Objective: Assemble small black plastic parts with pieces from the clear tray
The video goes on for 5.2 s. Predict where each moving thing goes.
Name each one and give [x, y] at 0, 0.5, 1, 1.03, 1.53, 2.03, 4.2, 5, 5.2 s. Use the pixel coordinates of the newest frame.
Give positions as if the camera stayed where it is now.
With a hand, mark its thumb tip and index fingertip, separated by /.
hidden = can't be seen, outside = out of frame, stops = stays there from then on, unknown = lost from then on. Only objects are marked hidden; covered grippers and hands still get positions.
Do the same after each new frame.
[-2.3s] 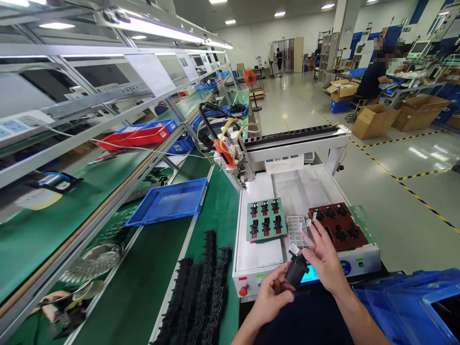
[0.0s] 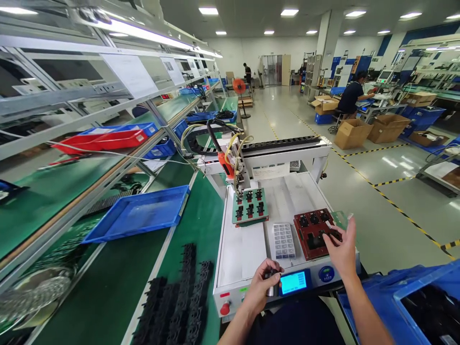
black plastic part: [270, 275] [272, 271] [268, 272] [268, 273] [268, 271] [267, 270] [259, 292] [273, 263] [272, 263]
black plastic part: [323, 239] [284, 268] [281, 264] [281, 265] [280, 262] [276, 261] [274, 269] [277, 263] [275, 264]
black plastic part: [336, 235] [336, 235] [336, 235] [336, 235] [336, 235] [336, 235] [337, 236] [287, 262] [285, 260]
left hand: [281, 275]/[277, 270] [288, 285]/[279, 256] [286, 275]/[279, 255] [286, 275]/[279, 255] [285, 277]/[278, 255] [285, 277]/[276, 254] [251, 281]/[268, 268] [293, 274]/[284, 251] [289, 271]/[281, 249]
right hand: [323, 234]/[352, 217] [305, 253]/[322, 226] [289, 267]/[306, 234] [289, 267]/[306, 234] [287, 269]/[298, 238] [287, 262]/[309, 235] [337, 229]/[357, 217] [299, 254]/[308, 230] [293, 260]/[305, 234]

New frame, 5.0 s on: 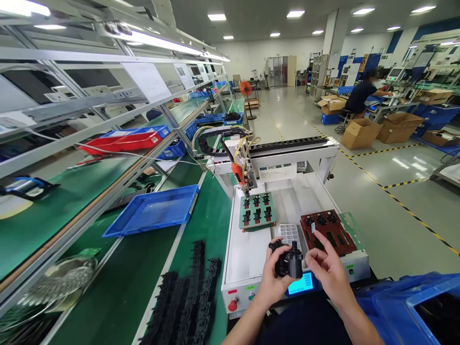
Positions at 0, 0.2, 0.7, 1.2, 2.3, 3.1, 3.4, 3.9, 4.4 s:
black plastic part: [310, 221] [310, 221] [310, 221] [310, 221] [310, 221] [303, 254] stops
left hand: [301, 274]/[291, 250] [297, 270]/[288, 248] [294, 270]/[287, 248] [308, 276]/[301, 252] [361, 286]/[351, 284] [314, 266]/[313, 246] [318, 276]/[306, 246] stops
right hand: [307, 254]/[315, 231] [300, 260]/[312, 235] [297, 262]/[313, 235] [306, 269]/[323, 236] [363, 263]/[376, 250] [319, 236]/[318, 221] [329, 253]/[327, 261] [316, 260]/[319, 274] [313, 263]/[316, 274]

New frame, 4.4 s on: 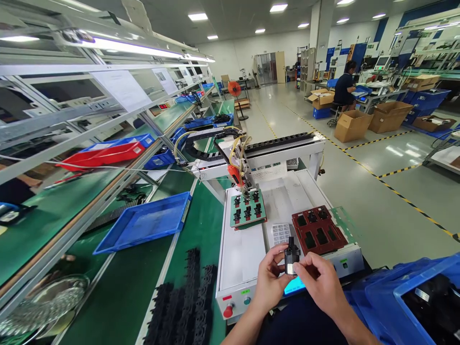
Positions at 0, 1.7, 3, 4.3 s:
sheet of white labels: [282, 236] [283, 240] [288, 244] [287, 245]
left hand: [299, 275]/[288, 248] [280, 232]/[282, 224] [283, 238]/[282, 241] [288, 238]/[286, 226]
right hand: [295, 265]/[299, 276] [407, 277]/[401, 278] [294, 238]/[292, 234] [293, 235]/[289, 226]

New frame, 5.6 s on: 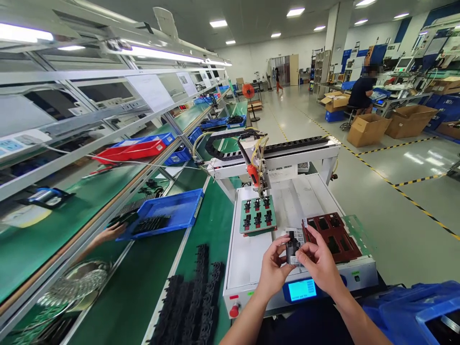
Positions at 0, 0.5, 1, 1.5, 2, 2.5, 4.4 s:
black plastic part: [293, 249] [293, 250] [294, 249] [279, 263] [285, 277] [289, 290] hidden
black plastic part: [334, 221] [334, 221] [334, 221] [333, 221] [340, 217] [295, 266] hidden
left hand: [299, 265]/[289, 241] [299, 264]/[289, 242] [297, 262]/[291, 244] [285, 260]/[280, 258] [296, 266]/[293, 268] [296, 282]/[293, 251] outside/[353, 305]
right hand: [298, 250]/[306, 227] [297, 253]/[308, 228] [290, 257]/[300, 228] [337, 218]/[343, 211] [340, 215]/[352, 207] [304, 249]/[306, 234] unknown

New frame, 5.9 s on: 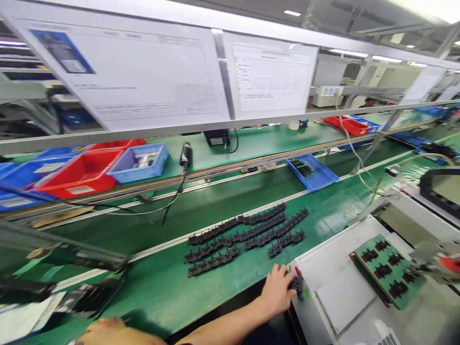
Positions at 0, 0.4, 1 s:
bunch of black plastic parts: [296, 285] outside outside
left hand: [296, 296]/[297, 279] outside outside

